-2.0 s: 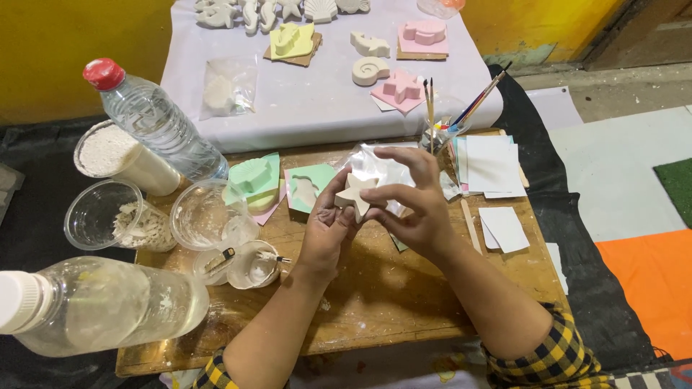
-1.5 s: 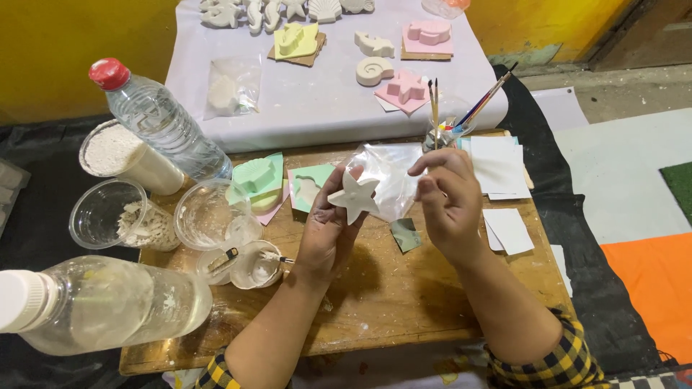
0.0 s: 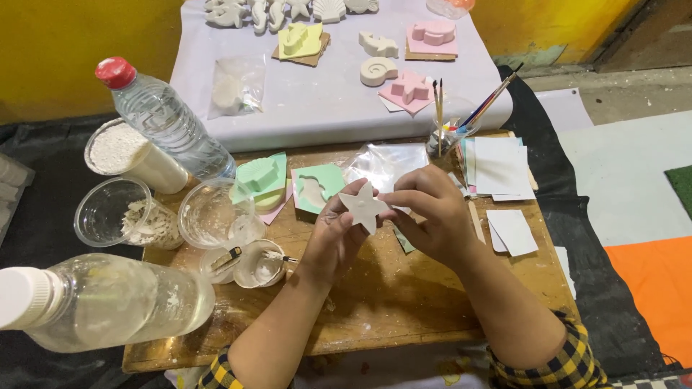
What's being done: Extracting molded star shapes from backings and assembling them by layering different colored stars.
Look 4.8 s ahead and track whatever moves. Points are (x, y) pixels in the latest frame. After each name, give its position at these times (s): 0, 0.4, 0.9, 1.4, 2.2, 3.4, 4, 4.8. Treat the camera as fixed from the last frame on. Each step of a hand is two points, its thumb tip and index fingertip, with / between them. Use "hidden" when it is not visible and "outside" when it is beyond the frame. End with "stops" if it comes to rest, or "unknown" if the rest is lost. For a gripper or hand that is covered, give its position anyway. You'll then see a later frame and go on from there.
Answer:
white plaster starfish: (363, 206) (365, 208) (368, 218) (354, 218) (373, 206) (350, 187) (343, 188) (362, 201)
left hand: (346, 215)/(360, 185) (362, 213)/(373, 190) (351, 202)/(366, 199) (344, 196)/(373, 192) (349, 203)/(383, 208) (345, 198)/(358, 191) (335, 199)/(357, 188) (348, 209)/(369, 204)
right hand: (381, 209)/(383, 202) (364, 221)/(372, 192) (376, 215)/(378, 185) (368, 224)/(366, 191) (390, 183)/(392, 185) (369, 225)/(372, 218) (373, 208)/(379, 196) (391, 184)/(387, 186)

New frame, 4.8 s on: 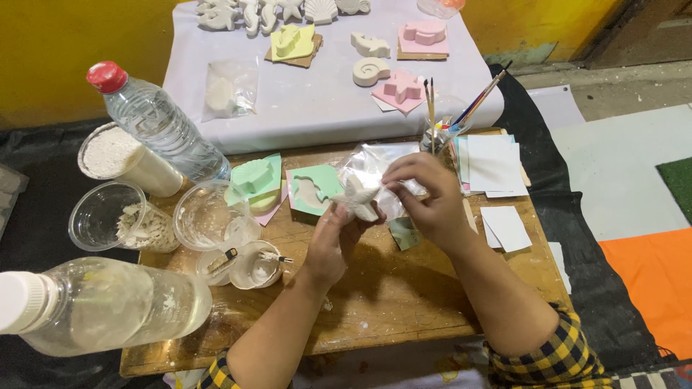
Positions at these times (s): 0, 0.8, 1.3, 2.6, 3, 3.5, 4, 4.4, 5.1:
white plaster starfish: (358, 199) (372, 213) (411, 156) (409, 155) (436, 140) (407, 167) (435, 153) (418, 164) (423, 148)
clear plastic bag: (375, 168) (375, 168) (375, 168) (390, 185) (381, 136) (389, 165) (402, 176) (409, 180) (422, 187)
left hand: (344, 208)/(365, 202) (361, 214)/(372, 227) (365, 205)/(360, 220) (371, 186)/(367, 184) (353, 162)/(337, 144) (371, 168)/(375, 168) (390, 186)/(380, 180) (395, 188)/(383, 180) (391, 189)/(391, 164)
right hand: (386, 181)/(382, 184) (385, 214)/(371, 171) (413, 161)/(419, 146) (410, 165)/(418, 149) (445, 143)/(455, 123) (417, 173)/(413, 144) (440, 165)/(451, 133) (425, 173)/(431, 140) (432, 154)/(437, 133)

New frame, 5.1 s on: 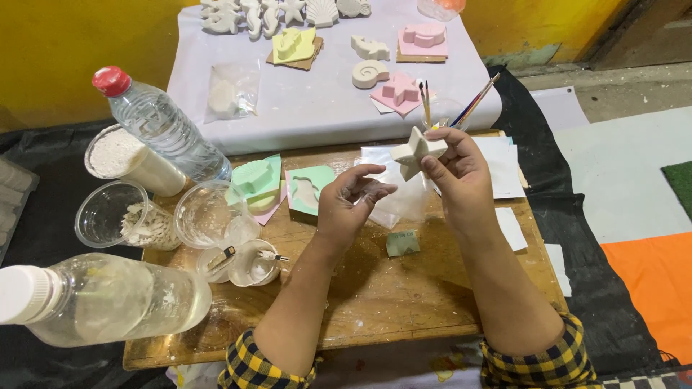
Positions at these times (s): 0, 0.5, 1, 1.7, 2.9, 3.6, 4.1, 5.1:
white plaster starfish: (416, 152) (404, 161) (396, 164) (396, 168) (374, 182) (373, 184) stops
clear plastic bag: (402, 192) (400, 194) (397, 198) (392, 204) (383, 204) (382, 206) stops
left hand: (385, 192)/(385, 168) (392, 194)/(383, 170) (378, 180)/(383, 175) (363, 168)/(381, 171) (347, 168)/(367, 166) (352, 170)/(372, 168) (348, 172)/(366, 170) (351, 168)/(362, 170)
right hand: (425, 158)/(431, 138) (407, 170)/(420, 145) (402, 175)/(415, 149) (398, 172)/(409, 151) (379, 183)/(380, 175) (374, 185)/(375, 178) (368, 195)/(373, 192) (383, 186)/(387, 183)

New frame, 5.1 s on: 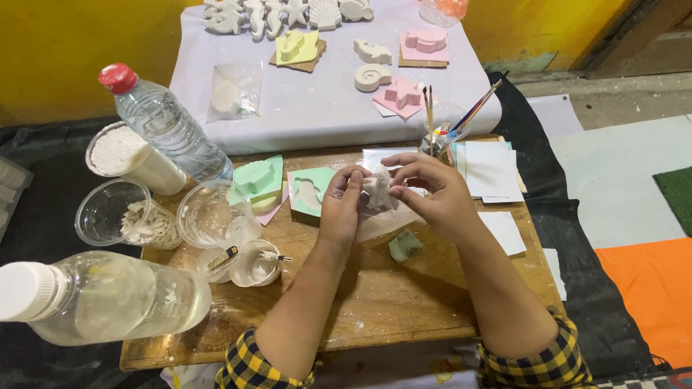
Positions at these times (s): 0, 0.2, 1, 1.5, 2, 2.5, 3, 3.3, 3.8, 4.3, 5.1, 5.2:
white plaster starfish: (377, 190) (377, 192) (383, 195) (379, 193) (393, 191) (393, 193) (408, 194) (397, 195) (390, 211) (421, 201) (391, 213) (380, 202)
clear plastic bag: (384, 211) (384, 209) (386, 209) (390, 213) (402, 211) (394, 214) (410, 212) (402, 216) (397, 223) (417, 196) (389, 177) (388, 170)
left hand: (355, 170)/(365, 172) (351, 171)/(361, 173) (359, 171)/(369, 177) (350, 170)/(361, 177) (366, 169)/(376, 180) (367, 181)/(365, 179) (389, 188)/(405, 181) (371, 182)/(385, 179) (367, 181)/(381, 176) (421, 220)/(409, 180) (362, 186)/(387, 184) (359, 180)/(388, 180)
right hand: (388, 189)/(392, 185) (402, 178)/(406, 184) (400, 179)/(407, 191) (394, 196)/(402, 200) (416, 168)/(417, 181) (418, 169)/(417, 181) (430, 161)/(433, 177) (424, 166)/(427, 179) (401, 182)/(404, 185) (442, 163)/(446, 170) (406, 185)/(413, 150) (388, 198)/(390, 181)

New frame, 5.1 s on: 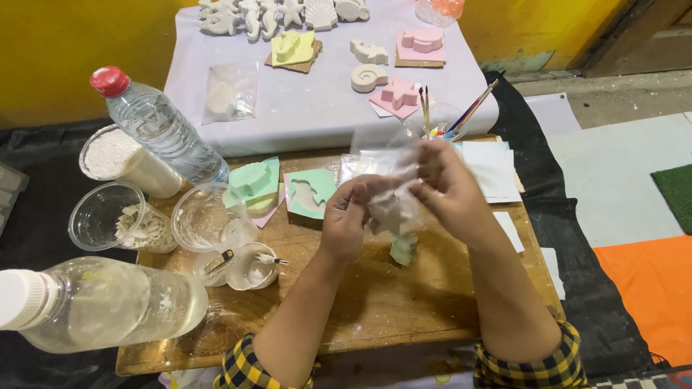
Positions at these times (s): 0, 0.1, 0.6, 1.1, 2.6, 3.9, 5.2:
white plaster starfish: (389, 214) (377, 203) (423, 205) (369, 200) (437, 154) (359, 175) (378, 189)
clear plastic bag: (387, 178) (386, 171) (410, 174) (345, 155) (415, 181) (340, 126) (389, 151)
left hand: (360, 187)/(384, 185) (356, 182)/(386, 181) (402, 205)/(406, 188) (324, 172)/(351, 156) (398, 215)/(393, 195) (362, 179)/(354, 165) (385, 199)/(375, 176)
right hand: (404, 186)/(411, 151) (386, 199)/(387, 182) (438, 159)/(437, 169) (398, 192)/(397, 191) (421, 163)/(432, 136) (431, 95)/(438, 84) (420, 85)/(425, 97)

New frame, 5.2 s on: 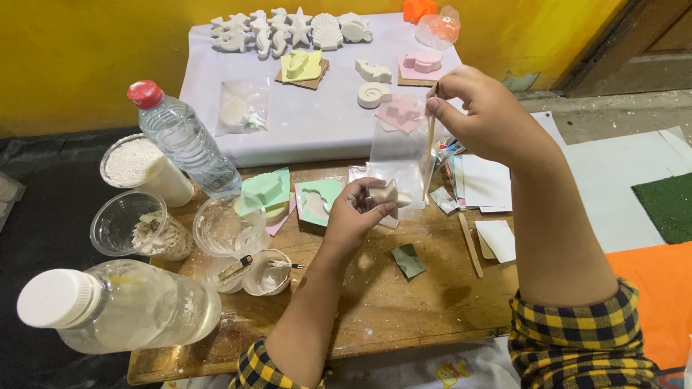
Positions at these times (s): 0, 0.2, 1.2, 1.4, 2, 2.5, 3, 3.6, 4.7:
clear plastic bag: (398, 162) (400, 160) (403, 157) (382, 148) (383, 148) (381, 148) (402, 151) (407, 154) (394, 175)
wooden-handled paintbrush: (430, 135) (427, 162) (406, 162) (390, 158) (390, 160) (390, 160) (401, 162) (407, 162) hidden
small blue paint tube: hidden hidden hidden hidden hidden hidden (462, 64) (434, 123) (411, 199)
left hand: (395, 207)/(384, 186) (396, 209)/(381, 184) (396, 206)/(386, 186) (384, 196)/(371, 179) (385, 198)/(368, 178) (384, 197)/(368, 177) (389, 200)/(377, 182) (392, 203)/(381, 182) (401, 200)/(398, 188)
right hand: (431, 103)/(434, 114) (419, 109)/(425, 117) (469, 82)/(463, 85) (479, 135)/(457, 133) (474, 143)/(469, 137) (460, 136)/(458, 130) (490, 61)/(481, 59) (451, 109)/(447, 116) (408, 157)/(397, 151)

